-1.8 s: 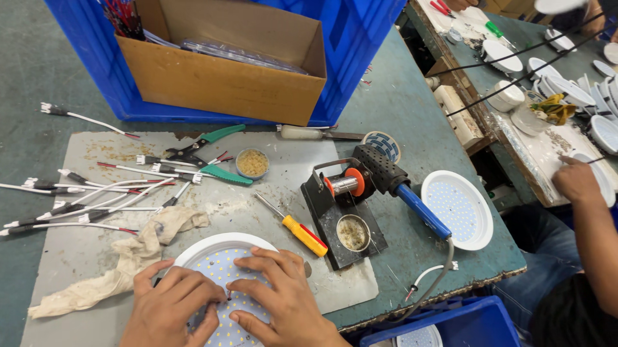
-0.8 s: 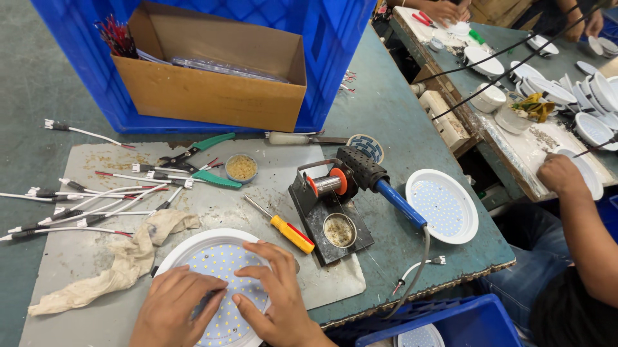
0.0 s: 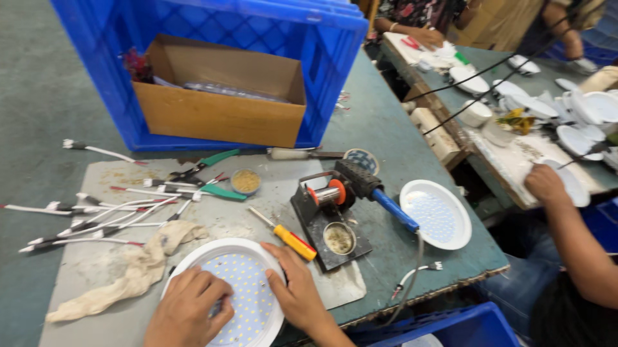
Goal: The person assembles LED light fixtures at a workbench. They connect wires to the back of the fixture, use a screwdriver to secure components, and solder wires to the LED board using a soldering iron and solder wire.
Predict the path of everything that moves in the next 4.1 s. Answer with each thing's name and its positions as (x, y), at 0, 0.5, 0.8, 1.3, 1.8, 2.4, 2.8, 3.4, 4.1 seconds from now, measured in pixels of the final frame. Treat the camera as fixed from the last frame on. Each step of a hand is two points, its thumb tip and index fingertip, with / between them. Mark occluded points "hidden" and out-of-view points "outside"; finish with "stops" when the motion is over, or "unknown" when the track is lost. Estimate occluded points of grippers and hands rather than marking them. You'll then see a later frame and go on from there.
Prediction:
round white LED light fixture: (228, 294) (228, 296) (229, 294) (229, 296) (232, 303) (236, 307) (232, 319) stops
blue-handled soldering iron: (384, 200) (384, 200) (384, 200) (381, 199) (401, 210) (419, 269) (367, 285) (338, 300) (317, 298)
left hand: (226, 301)/(226, 292) (222, 302)/(224, 290) (223, 304)/(224, 293) (224, 303)/(225, 292) (227, 304)/(223, 296) (233, 309)/(233, 299) (232, 319)/(230, 308) (233, 321)/(226, 313) (232, 319)/(225, 314)
right hand: (268, 272)/(264, 246) (275, 294)/(281, 259) (369, 240)/(375, 223) (379, 207)/(391, 199) (405, 217)/(414, 214) (448, 298)/(456, 281) (395, 303)/(402, 288) (367, 319)/(371, 297) (345, 313)/(348, 293)

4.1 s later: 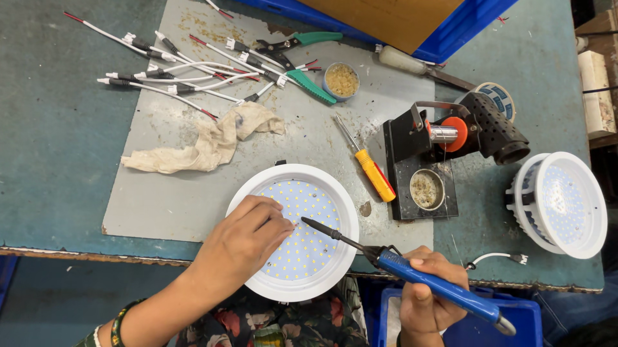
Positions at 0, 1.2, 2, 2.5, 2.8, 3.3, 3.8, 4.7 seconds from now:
round white LED light fixture: (293, 232) (291, 233) (291, 233) (292, 232) (292, 232) (288, 231) (273, 246) (284, 233)
blue-handled soldering iron: (396, 264) (389, 266) (386, 267) (380, 273) (389, 278) (427, 273) (442, 283) (442, 287)
left hand: (289, 234)/(284, 227) (284, 236)/(285, 226) (286, 237)/(285, 227) (285, 236)/(286, 226) (286, 235)/(286, 225) (282, 234)/(280, 226) (292, 198)/(286, 169) (248, 236)/(245, 210)
right hand: (419, 291)/(426, 266) (409, 291)/(415, 265) (406, 292)/(410, 266) (391, 296)/(403, 269) (409, 309)/(417, 277) (453, 302)/(455, 274) (470, 302)/(465, 280) (464, 301)/(454, 269)

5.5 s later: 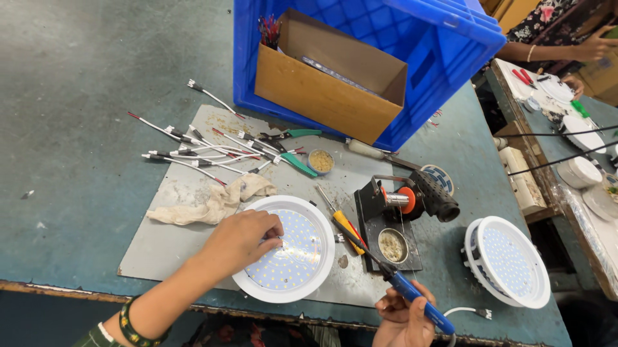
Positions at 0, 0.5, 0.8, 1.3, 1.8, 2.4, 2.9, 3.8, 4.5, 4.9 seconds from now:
round white LED light fixture: (283, 249) (284, 245) (282, 246) (289, 268) stops
left hand: (279, 244)/(275, 237) (280, 243)/(273, 238) (288, 249)/(287, 243) (291, 269)/(293, 261) (291, 267)/(288, 260) (295, 268)/(288, 258) (295, 265)/(289, 258) (286, 268)/(287, 253) (286, 270)/(286, 261) (289, 261)/(285, 255)

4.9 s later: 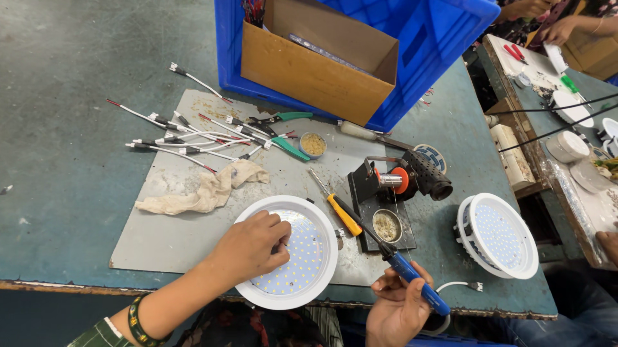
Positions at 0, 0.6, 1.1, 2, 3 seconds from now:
round white LED light fixture: (284, 253) (281, 255) (297, 254) (290, 251) (295, 248)
blue-handled soldering iron: (399, 263) (397, 264) (399, 262) (389, 251) (402, 256)
left hand: (282, 249)/(278, 243) (270, 279)/(279, 248) (298, 295)/(288, 262) (290, 252)/(290, 244) (295, 246)/(293, 240)
right hand: (423, 283)/(414, 265) (423, 284)/(413, 265) (421, 282)/(412, 263) (413, 270)/(404, 254) (426, 274)/(417, 256)

